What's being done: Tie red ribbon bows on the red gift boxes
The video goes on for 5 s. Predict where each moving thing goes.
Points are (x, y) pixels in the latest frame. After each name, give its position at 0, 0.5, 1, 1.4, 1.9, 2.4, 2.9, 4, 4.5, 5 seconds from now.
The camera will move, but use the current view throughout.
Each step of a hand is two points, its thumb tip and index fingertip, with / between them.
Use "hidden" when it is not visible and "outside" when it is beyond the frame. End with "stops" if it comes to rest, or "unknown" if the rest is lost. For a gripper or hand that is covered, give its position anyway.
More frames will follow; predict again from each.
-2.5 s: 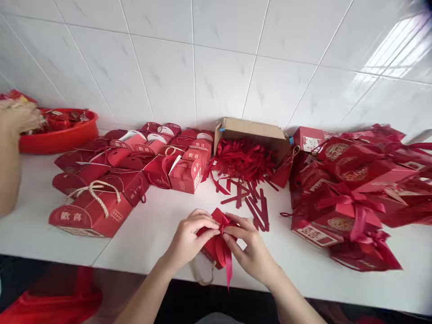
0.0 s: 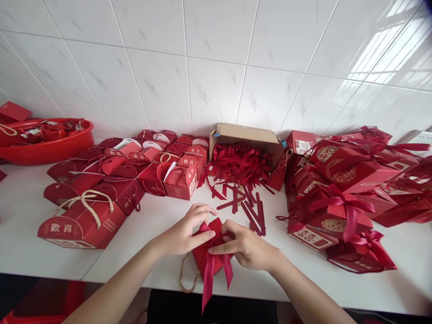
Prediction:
red gift box with rope handles: (211, 250) (215, 253) (217, 255) (218, 252) (218, 256) (219, 258) (218, 261) (397, 232) stops
red satin ribbon: (215, 247) (217, 247) (219, 245) (220, 242) (222, 246) (223, 247) (224, 250) (398, 213) stops
red gift box with rope handles: (84, 222) (84, 222) (84, 222) (84, 222) (84, 222) (84, 222) (84, 222) (84, 222) (77, 234) hidden
left hand: (212, 231)/(204, 233) (216, 237)/(198, 242) (218, 236)/(197, 246) (219, 241)/(213, 246) (220, 242)/(217, 249) (222, 241)/(217, 247) (221, 246)/(218, 252) (197, 240)/(193, 221) (104, 219)/(37, 215) unknown
right hand: (230, 246)/(209, 254) (228, 234)/(232, 234) (227, 232)/(233, 233) (232, 230)/(238, 229) (234, 230)/(244, 232) (237, 233)/(249, 236) (242, 265)/(244, 234) unknown

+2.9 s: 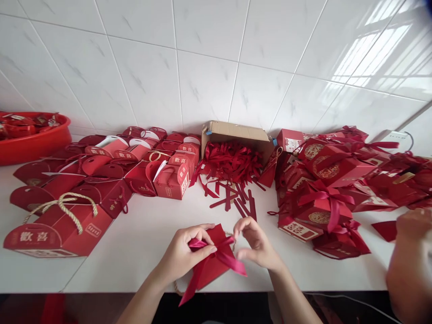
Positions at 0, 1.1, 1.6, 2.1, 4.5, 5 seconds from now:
red gift box with rope handles: (212, 259) (375, 221) stops
red satin ribbon: (217, 248) (376, 204) stops
red gift box with rope handles: (62, 229) (62, 229) (54, 243) hidden (209, 235) (209, 235)
red satin ribbon: hidden hidden hidden hidden (304, 279) (308, 259)
left hand: (215, 245)/(212, 251) (191, 240)/(185, 221) (86, 224)/(1, 225) unknown

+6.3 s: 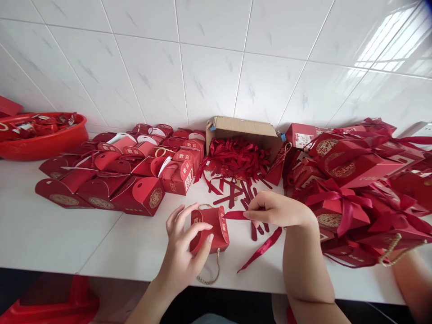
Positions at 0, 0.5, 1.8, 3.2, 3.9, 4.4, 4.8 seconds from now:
red gift box with rope handles: (209, 230) (210, 229) (209, 229) (214, 252) (219, 251) (221, 265) (214, 249)
red satin ribbon: (271, 238) (271, 239) (268, 239) (278, 257) (272, 257) (252, 252) (283, 244)
left hand: (205, 236)/(210, 232) (209, 225)/(214, 219) (209, 221)/(214, 222) (217, 226)/(220, 223) (213, 219)/(217, 222) (203, 228)/(197, 217) (194, 237)/(189, 231)
right hand: (246, 215)/(259, 231) (242, 218)/(257, 232) (237, 220)/(251, 234) (244, 228)/(259, 235) (238, 223)/(248, 229) (224, 216)/(228, 217) (346, 210)/(338, 221)

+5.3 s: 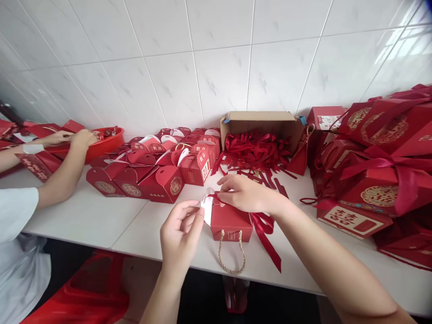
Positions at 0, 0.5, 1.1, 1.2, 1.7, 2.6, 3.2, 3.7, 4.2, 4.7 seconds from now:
red gift box with rope handles: (229, 218) (229, 218) (232, 221) (232, 220) (231, 218) (235, 211) (236, 217) (239, 226) stops
red satin ribbon: (257, 221) (257, 219) (260, 224) (260, 224) (231, 203) (234, 192) (235, 196) (232, 206) (228, 208) (231, 210)
left hand: (206, 209)/(199, 205) (205, 209)/(199, 207) (210, 210)/(203, 205) (211, 211)/(205, 202) (174, 214)/(163, 202) unknown
right hand: (221, 196)/(229, 206) (225, 193)/(232, 201) (222, 198)/(235, 206) (223, 200)/(235, 210) (266, 188)/(257, 188) (261, 215)/(255, 217) (249, 234)/(246, 226) (277, 229)/(273, 224) (297, 196)/(291, 188) (296, 173)/(288, 176)

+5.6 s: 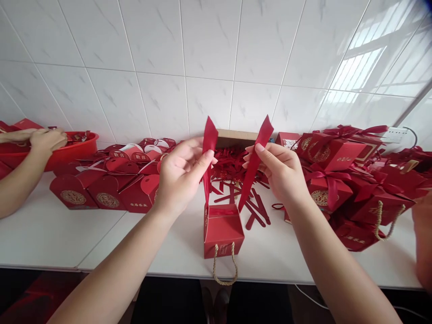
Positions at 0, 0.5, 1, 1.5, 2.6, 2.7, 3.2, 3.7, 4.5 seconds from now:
red satin ribbon: (223, 202) (223, 172) (221, 180) (219, 213) (217, 220) stops
left hand: (215, 152)/(212, 145) (234, 169)/(218, 159) (219, 170)/(224, 169) (157, 209)/(161, 201) (210, 220)/(200, 211) (212, 221)/(200, 217) (207, 216)/(202, 226) (209, 223)/(206, 220) (208, 223)/(204, 207)
right hand: (256, 146)/(247, 153) (232, 168)/(222, 172) (235, 178)/(219, 179) (280, 208)/(279, 213) (224, 224)/(221, 201) (228, 219)/(229, 204) (232, 214)/(245, 227) (236, 214)/(244, 232) (241, 209)/(243, 220)

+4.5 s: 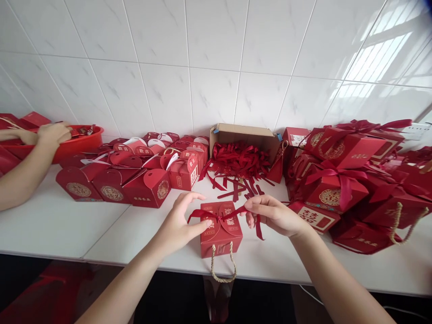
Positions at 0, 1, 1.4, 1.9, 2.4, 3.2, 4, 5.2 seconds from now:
red gift box with rope handles: (221, 229) (221, 236) (221, 233) (223, 234) (220, 237) (221, 238) (216, 237) (218, 243)
red satin ribbon: (221, 218) (225, 210) (221, 211) (219, 210) (222, 207) (220, 213) (220, 207) (224, 225)
left hand: (211, 219)/(206, 203) (222, 205)/(219, 202) (205, 209)/(199, 213) (206, 211)/(200, 222) (230, 204)/(232, 200) (217, 217)/(214, 220) (218, 208)/(216, 202) (216, 216)/(218, 217)
right hand: (245, 206)/(248, 218) (225, 211)/(222, 210) (224, 208)/(224, 215) (224, 210)/(226, 216) (219, 214)/(221, 224) (221, 209)/(223, 211) (220, 213)/(215, 220) (230, 213)/(220, 210)

